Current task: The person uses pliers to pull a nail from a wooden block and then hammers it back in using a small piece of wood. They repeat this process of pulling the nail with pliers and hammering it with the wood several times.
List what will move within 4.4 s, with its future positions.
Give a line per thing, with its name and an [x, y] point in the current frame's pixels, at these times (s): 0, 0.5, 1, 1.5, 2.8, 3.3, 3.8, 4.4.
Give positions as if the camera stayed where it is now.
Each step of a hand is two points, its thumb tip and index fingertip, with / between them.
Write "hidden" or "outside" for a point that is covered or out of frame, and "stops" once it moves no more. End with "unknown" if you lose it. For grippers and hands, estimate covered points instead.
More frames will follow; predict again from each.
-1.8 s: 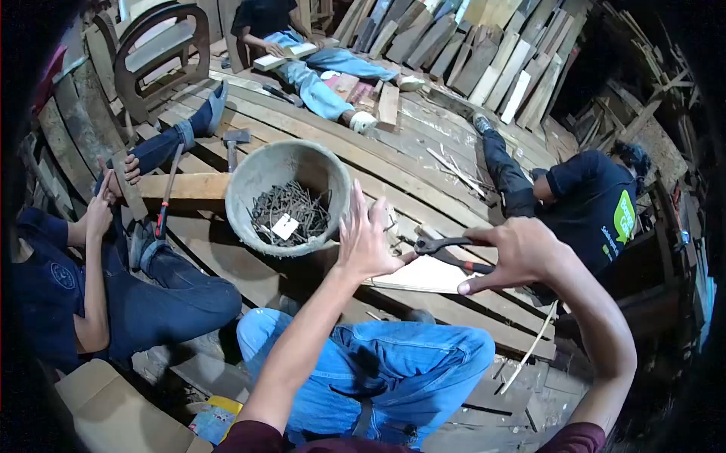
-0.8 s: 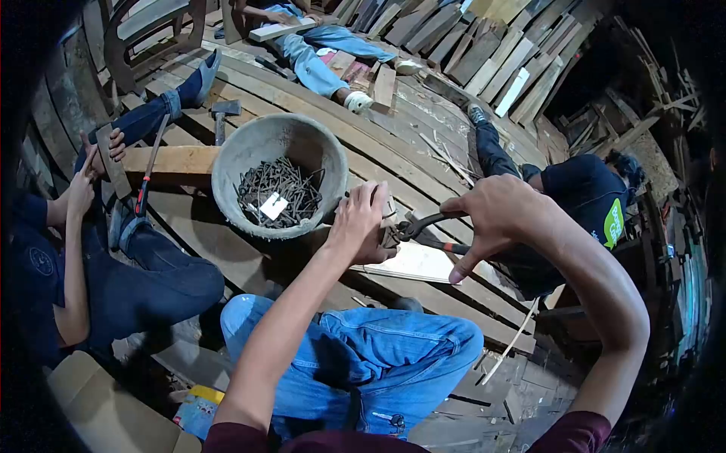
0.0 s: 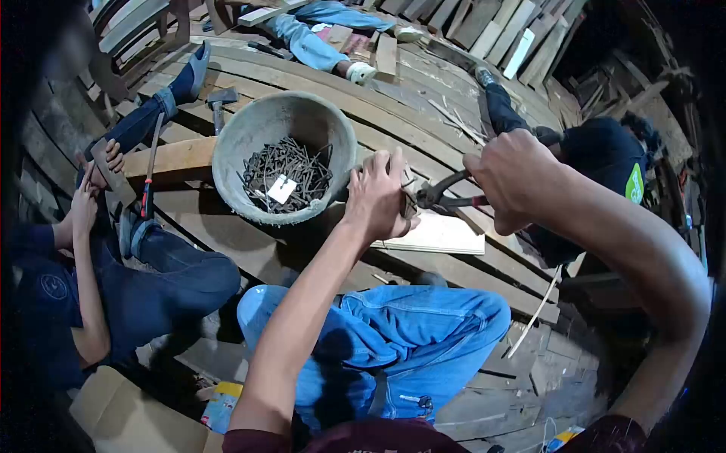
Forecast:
black pliers with red-trimmed handles: [450, 194] [492, 215] [505, 213] [515, 198] [493, 196] [477, 194] [519, 215] [468, 182]
wooden block with nails: [406, 198] [419, 208] [397, 213] [401, 210] [421, 215] [409, 186] [407, 208] [410, 216]
small rusty nail: hidden hidden hidden hidden hidden [435, 181] [465, 212] [433, 203]
left hand: [411, 216]/[396, 149] [424, 215]/[401, 152] [395, 200]/[392, 176] [397, 209]/[394, 178] [411, 195]/[410, 182] [412, 185]/[389, 165] [421, 224]/[394, 189] [416, 232]/[401, 194]
right hand: [510, 212]/[497, 176] [480, 187]/[489, 172] [468, 169]/[477, 160] [477, 161]/[482, 152] [510, 196]/[509, 188] [490, 228]/[497, 209] [521, 256]/[526, 228] [480, 235]/[479, 206]

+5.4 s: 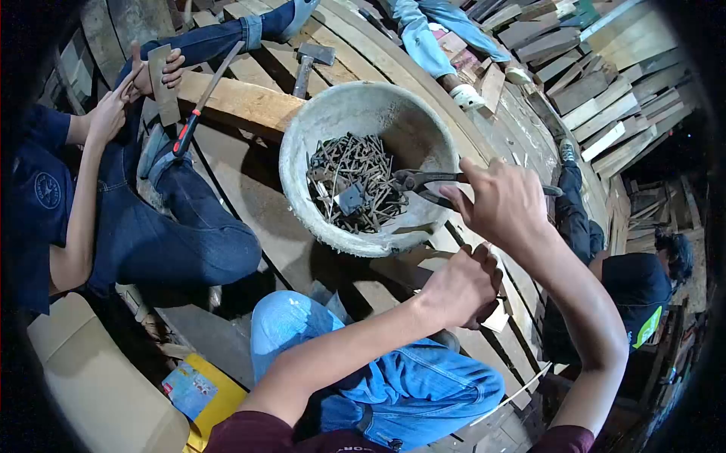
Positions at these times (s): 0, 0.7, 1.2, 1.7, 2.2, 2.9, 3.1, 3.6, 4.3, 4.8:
black pliers with red-trimmed handles: [439, 185] [534, 278] [493, 311] [502, 321] stops
wooden block with nails: [490, 304] [481, 294] [481, 295] [490, 307] [491, 310] [461, 296] [462, 287] [462, 282] [464, 292] [462, 297]
narrow wooden stick: [510, 278] [510, 278] [510, 278] [514, 272] [537, 331] [522, 371] [532, 354] [529, 328] [524, 322] [529, 313]
left hand: [475, 304]/[487, 272] [480, 313]/[486, 267] [484, 321]/[488, 277] [509, 299]/[501, 284] [510, 326]/[507, 282] [462, 310]/[473, 271] [469, 304]/[467, 268] [467, 295]/[468, 263] [468, 290]/[471, 271] [467, 299]/[468, 274]
right hand: [447, 188]/[476, 175] [509, 262]/[522, 271] [478, 290]/[490, 289] [502, 282]/[513, 282] [512, 331]/[503, 327] [475, 372]/[508, 341] [477, 363]/[519, 336] [484, 357]/[506, 322] [471, 353]/[505, 320] [475, 343]/[507, 309]

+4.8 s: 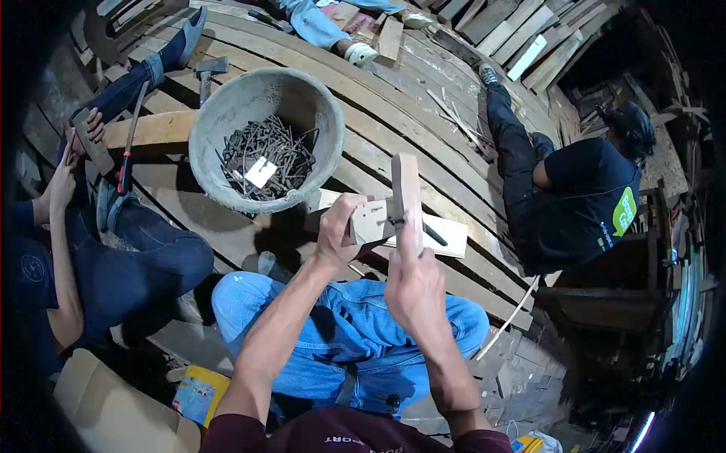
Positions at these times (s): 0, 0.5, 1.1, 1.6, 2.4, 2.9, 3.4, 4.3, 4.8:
wooden block with nails: [371, 221] [369, 215] [373, 216] [371, 208] [366, 207] [368, 209] [369, 210] [367, 214] [372, 210]
narrow wooden stick: [407, 202] [411, 204] [421, 193] [419, 213] [412, 193] [418, 217] [419, 217] [414, 214] [419, 228]
left hand: [380, 222]/[365, 197] [383, 222]/[365, 197] [387, 225]/[370, 199] [380, 228]/[366, 191] [377, 228]/[362, 187] [378, 231]/[363, 190] [381, 232]/[365, 190] [382, 238]/[366, 194] [389, 210]/[359, 177]
right hand: [394, 258]/[412, 215] [405, 257]/[418, 213] [421, 244]/[428, 198] [421, 264]/[422, 223] [418, 245]/[415, 203] [426, 273]/[422, 233] [427, 271]/[424, 232] [422, 265]/[419, 224] [410, 281]/[422, 241]

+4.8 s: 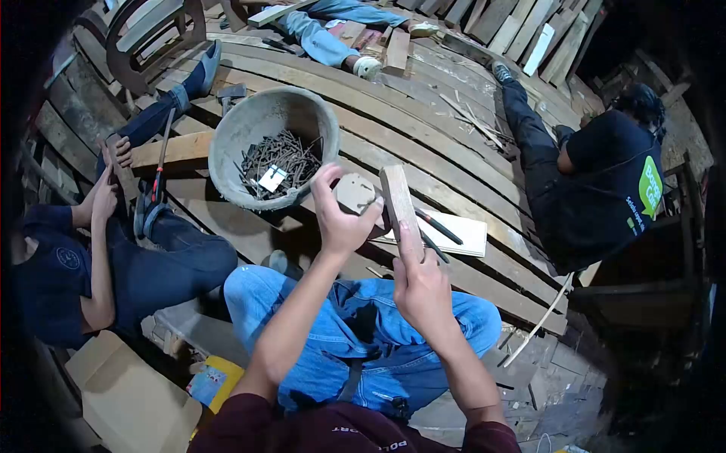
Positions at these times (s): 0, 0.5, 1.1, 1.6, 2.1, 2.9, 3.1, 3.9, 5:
wooden block with nails: [356, 197] [372, 210] [370, 201] [372, 200] [368, 201] [368, 203] [366, 195] [365, 204] [366, 207]
narrow wooden stick: [402, 212] [401, 211] [405, 213] [401, 192] [398, 189] [399, 218] [399, 185] [394, 197] [396, 191]
left hand: [374, 197]/[340, 168] [383, 188]/[371, 179] [358, 179]/[363, 165] [358, 180]/[364, 168] [356, 181]/[360, 170] [354, 184]/[361, 170] [352, 186]/[359, 169] [352, 189]/[358, 175] [354, 191]/[361, 177]
right hand: [398, 266]/[405, 224] [395, 267]/[404, 223] [405, 269]/[405, 223] [399, 245]/[402, 200] [398, 244]/[399, 199] [395, 273]/[397, 228] [399, 238]/[401, 194] [395, 256]/[396, 209] [399, 251]/[397, 202]

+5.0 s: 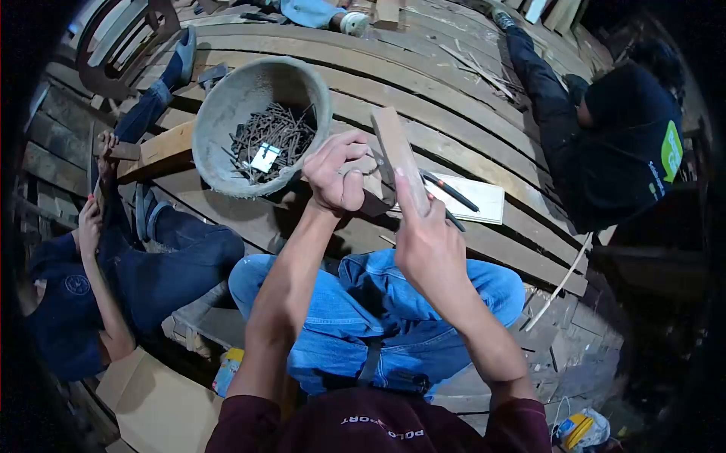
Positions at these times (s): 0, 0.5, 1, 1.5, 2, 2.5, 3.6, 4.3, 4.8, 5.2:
wooden block with nails: [368, 181] [347, 176] [360, 181] [366, 178] [355, 165] [370, 167] [363, 168] [367, 152] [369, 164] [366, 151]
narrow wooden stick: [400, 160] [401, 210] [418, 222] [409, 188] [405, 197] [413, 161] [435, 204] [403, 193] [395, 168] [399, 171]
left hand: [351, 165]/[358, 147] [335, 172]/[337, 136] [341, 174]/[350, 150] [357, 172]/[362, 147] [340, 156]/[351, 135] [357, 162]/[362, 141] [341, 154]/[357, 136] [351, 124]/[360, 110] [357, 129]/[360, 125] [351, 130]/[348, 127]
right hand: [410, 229]/[403, 174] [399, 274]/[401, 224] [412, 278]/[424, 234] [405, 247]/[409, 201] [398, 252]/[403, 209] [406, 219]/[416, 172] [435, 256]/[452, 211] [398, 242]/[409, 198] [384, 222]/[397, 172] [382, 224]/[403, 176]

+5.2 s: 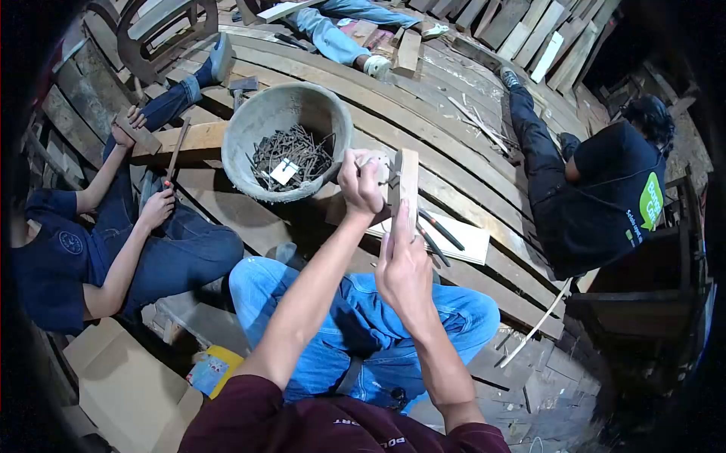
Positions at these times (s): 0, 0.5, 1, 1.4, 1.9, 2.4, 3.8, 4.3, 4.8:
wooden block with nails: [380, 179] [394, 182] [418, 198] [411, 198] [391, 193] [378, 192] [364, 187] stops
narrow wooden stick: [406, 197] [425, 204] [448, 208] [440, 209] [425, 195] [418, 193] [400, 193] [405, 201] [398, 190]
left hand: [372, 159]/[369, 157] [404, 174]/[383, 167] [428, 192]/[415, 172] [415, 193]/[403, 173] [389, 187]/[382, 169] [365, 184]/[363, 169] [357, 181]/[356, 166] stops
right hand: [387, 239]/[409, 202] [406, 241]/[431, 207] [434, 242]/[456, 209] [418, 246]/[443, 212] [406, 235]/[429, 197] [403, 236]/[424, 195] [397, 245]/[402, 202] [405, 254]/[404, 212] [398, 244]/[399, 201]

